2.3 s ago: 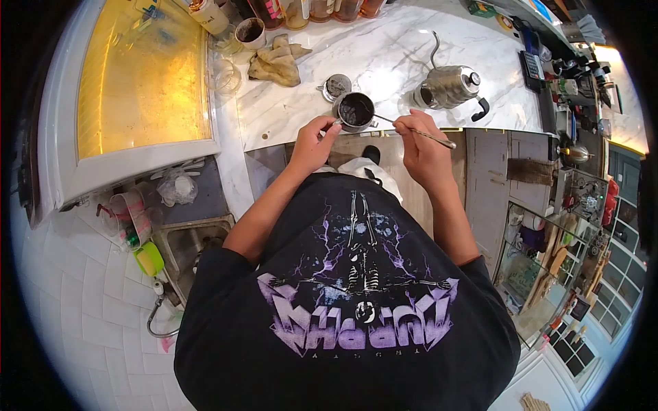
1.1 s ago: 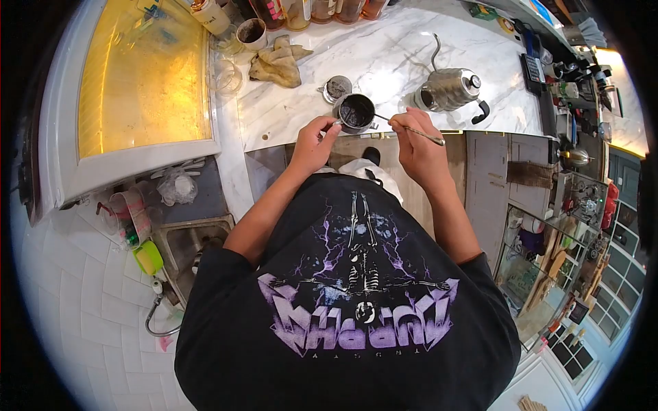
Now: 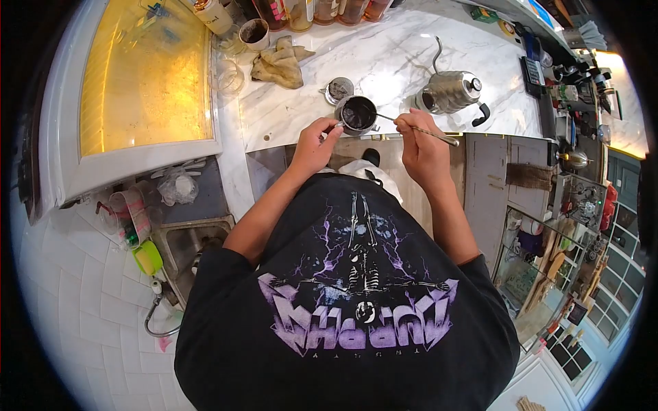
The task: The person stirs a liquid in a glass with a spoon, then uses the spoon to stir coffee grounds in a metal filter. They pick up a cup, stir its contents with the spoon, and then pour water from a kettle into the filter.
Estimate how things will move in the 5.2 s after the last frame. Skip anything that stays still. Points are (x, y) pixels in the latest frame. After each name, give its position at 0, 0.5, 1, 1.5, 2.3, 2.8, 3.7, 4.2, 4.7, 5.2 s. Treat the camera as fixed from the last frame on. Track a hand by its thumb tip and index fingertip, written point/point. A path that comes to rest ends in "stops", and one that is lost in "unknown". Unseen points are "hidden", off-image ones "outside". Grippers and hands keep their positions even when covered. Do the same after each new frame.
long metal bar spoon: (405, 124) (393, 130) (401, 138) (399, 143) (429, 134) (439, 108) (403, 92) (409, 71) (411, 78) (414, 80)
left hand: (340, 129)/(339, 127) (340, 129)/(339, 127) (339, 130)/(337, 126) (338, 131)/(337, 127) (317, 135)/(314, 121) (320, 146)/(317, 137) (320, 123)/(315, 116) (283, 63)/(266, 61) (275, 40)/(248, 47) (334, 92)/(333, 81)
right hand: (398, 126)/(399, 121) (387, 132)/(387, 128) (391, 136)/(391, 133) (391, 139)/(391, 137) (440, 136)/(427, 135) (466, 116)/(451, 111) (418, 94)/(404, 92) (432, 78)/(416, 73) (435, 86)/(419, 80) (436, 87)/(420, 82)

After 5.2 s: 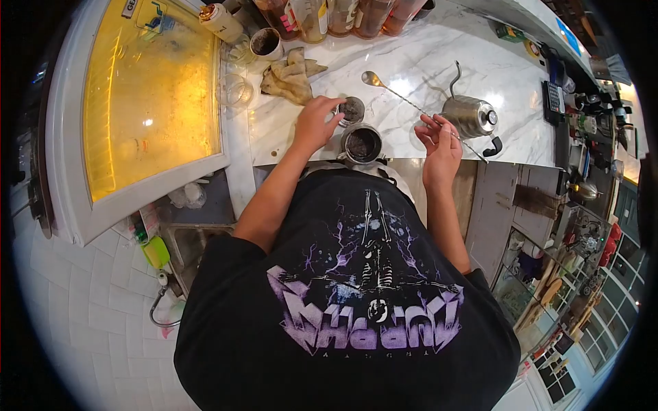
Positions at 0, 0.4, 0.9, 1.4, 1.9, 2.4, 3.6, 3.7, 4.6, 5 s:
long metal bar spoon: (426, 114) (428, 122) (450, 123) (447, 132) (440, 125) (434, 115) (416, 174) (423, 191) (524, 261) (526, 251)
paper cup of coffee grounds: (266, 44) (266, 44) (266, 44) (266, 44) (266, 44) (266, 45) (298, 117) (305, 125) (459, 174) (467, 165)
round metal filter press disc: (352, 109) (353, 107) (368, 146) (366, 145) stops
left hand: (343, 117)/(342, 104) (351, 109)/(352, 104) (362, 154)/(367, 143) (359, 151)/(362, 143) (306, 103)/(297, 96) (282, 52)/(255, 54) (328, 118)/(271, 90) (333, 124)/(276, 99) (455, 168)/(443, 133) (461, 162)/(453, 131)
right hand: (448, 125)/(432, 116) (450, 134)/(435, 125) (475, 142)/(461, 129) (470, 150)/(456, 138) (464, 141)/(451, 130) (460, 131)/(446, 120) (465, 201)/(446, 182) (460, 221)/(445, 201) (521, 266)/(523, 262) (524, 253)/(526, 250)

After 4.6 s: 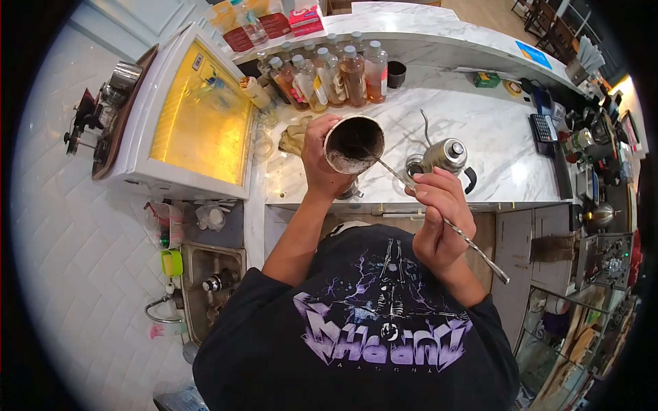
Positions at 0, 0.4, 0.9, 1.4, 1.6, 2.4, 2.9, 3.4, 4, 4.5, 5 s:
long metal bar spoon: (422, 194) (440, 200) (436, 192) (433, 185) (426, 176) (385, 189) (384, 194) (391, 199) (398, 220) (416, 222) (420, 185)
paper cup of coffee grounds: (353, 145) (376, 149) (368, 153) (334, 151) (295, 164) (299, 175) (302, 173) (309, 173) (334, 184) (350, 180) (340, 178)
left hand: (373, 158)/(337, 121) (389, 161)/(358, 127) (378, 165)/(349, 132) (349, 162)/(322, 142) (312, 170)/(290, 164) (316, 183)/(294, 175) (320, 182)/(293, 170) (330, 180)/(297, 163) (356, 186)/(318, 162) (361, 186)/(331, 164) (351, 192)/(324, 171)
right hand: (422, 202)/(420, 194) (440, 203)/(437, 196) unknown

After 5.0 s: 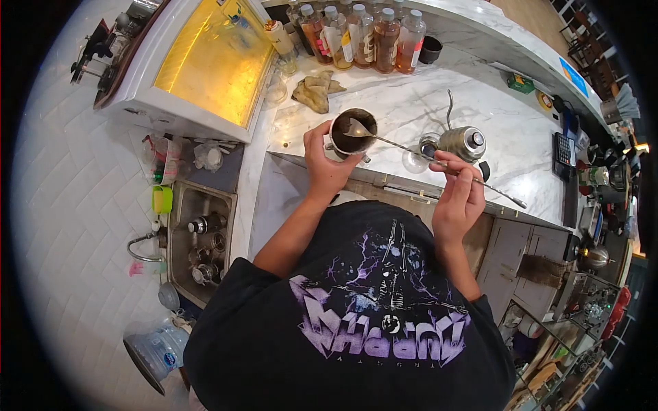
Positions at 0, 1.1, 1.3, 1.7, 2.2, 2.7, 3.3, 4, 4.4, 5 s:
long metal bar spoon: (436, 161) (389, 170) (404, 164) (355, 155) (320, 140) (318, 139) (362, 155) (368, 167) (359, 163) (339, 142)
paper cup of coffee grounds: (352, 134) (308, 147) (311, 145) (313, 127) (300, 112) (297, 112) (315, 122) (313, 113) (313, 112) (322, 116)
left hand: (359, 154)/(335, 126) (320, 162)/(294, 150) (321, 160)/(296, 143) (320, 135)/(294, 106) (303, 119)/(289, 86) (300, 121)/(287, 88) (308, 137)/(307, 106) (311, 131)/(301, 107) (311, 129)/(302, 104) (314, 133)/(314, 101)
right hand: (464, 172)/(446, 164) (394, 176)/(387, 168) (419, 174)/(409, 164) (367, 167)/(359, 160) (324, 147)/(316, 140) (328, 143)/(317, 136) (387, 167)/(374, 159) (371, 172)/(368, 165) (360, 170)/(356, 161) (355, 151)/(347, 142)

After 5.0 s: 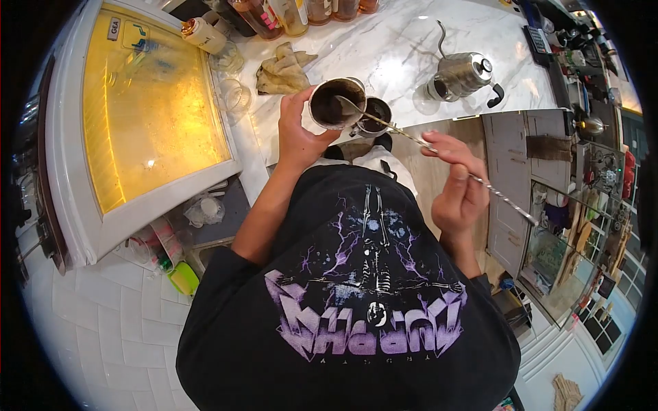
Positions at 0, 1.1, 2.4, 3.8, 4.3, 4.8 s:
long metal bar spoon: (434, 151) (428, 136) (459, 128) outside (308, 2) (318, 17)
paper cup of coffee grounds: (336, 105) (337, 109) (327, 106) (324, 45) stops
left hand: (335, 128)/(318, 91) (335, 128)/(317, 92) (332, 126)/(310, 97) (334, 57)/(312, 47) (326, 63)/(303, 46) (313, 125)/(297, 111)
right hand: (461, 159)/(446, 150) (465, 146)/(444, 137) (492, 142)/(475, 131) (310, 2)/(313, 3) (316, 5)/(321, 5) (462, 70)/(456, 67)

